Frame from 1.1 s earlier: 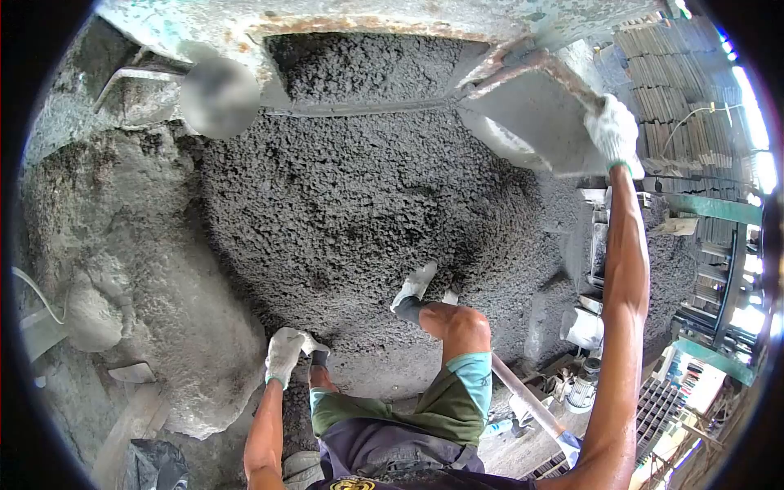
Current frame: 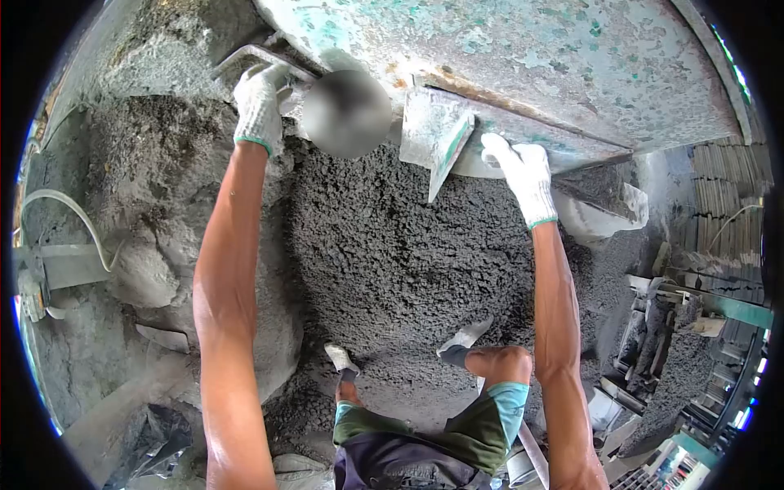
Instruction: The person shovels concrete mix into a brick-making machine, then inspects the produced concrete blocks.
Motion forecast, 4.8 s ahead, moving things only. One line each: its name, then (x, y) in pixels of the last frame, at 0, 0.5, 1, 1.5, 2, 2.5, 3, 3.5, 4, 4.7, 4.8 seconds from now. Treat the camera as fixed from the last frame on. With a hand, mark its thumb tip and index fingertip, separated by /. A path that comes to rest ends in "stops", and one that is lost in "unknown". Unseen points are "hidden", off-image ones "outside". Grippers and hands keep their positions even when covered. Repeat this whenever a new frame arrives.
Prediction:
metal mixer hatch door with handle: (480, 137) (491, 129) (502, 137) (502, 137) hidden hidden hidden hidden hidden hidden hidden
bent metal latch bar: (260, 53) (440, 143) (440, 143) (440, 143) hidden hidden hidden hidden hidden hidden hidden
left hand: (282, 65)/(277, 64) (419, 272)/(428, 243) (288, 410)/(291, 408) (297, 419)/(295, 421) (375, 489)/(373, 487) outside (405, 473)/(401, 461) (412, 471)/(408, 465) outside outside outside
right hand: (485, 137)/(491, 155) (487, 133)/(491, 154) (496, 446)/(495, 444) outside outside outside outside outside outside outside outside

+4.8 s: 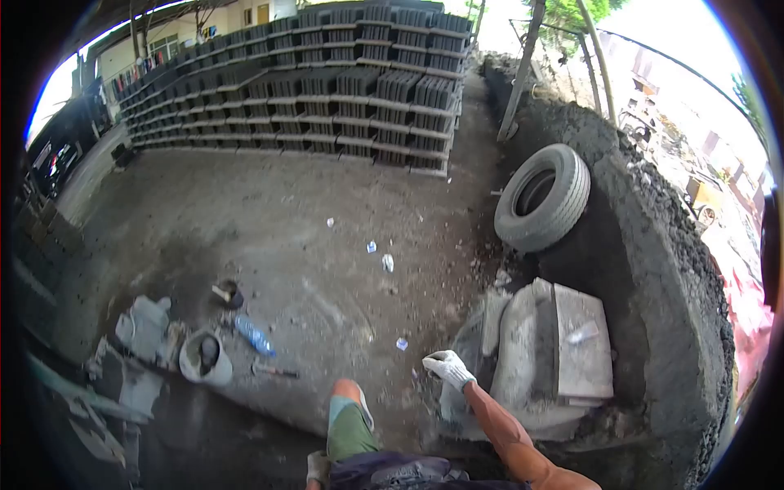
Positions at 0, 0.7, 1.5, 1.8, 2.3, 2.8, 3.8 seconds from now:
left hand: (330, 458)/(332, 458) (333, 256)/(332, 259) (420, 172)/(420, 173) (449, 140)/(448, 143) (464, 119)/(462, 123) (471, 103)/(471, 104) (476, 79)/(476, 80)
right hand: (426, 364)/(426, 365) (473, 362)/(473, 371) (505, 195)/(504, 203) (504, 188)/(504, 196) (519, 133)/(518, 138) (508, 115)/(508, 119) (492, 77)/(492, 79)

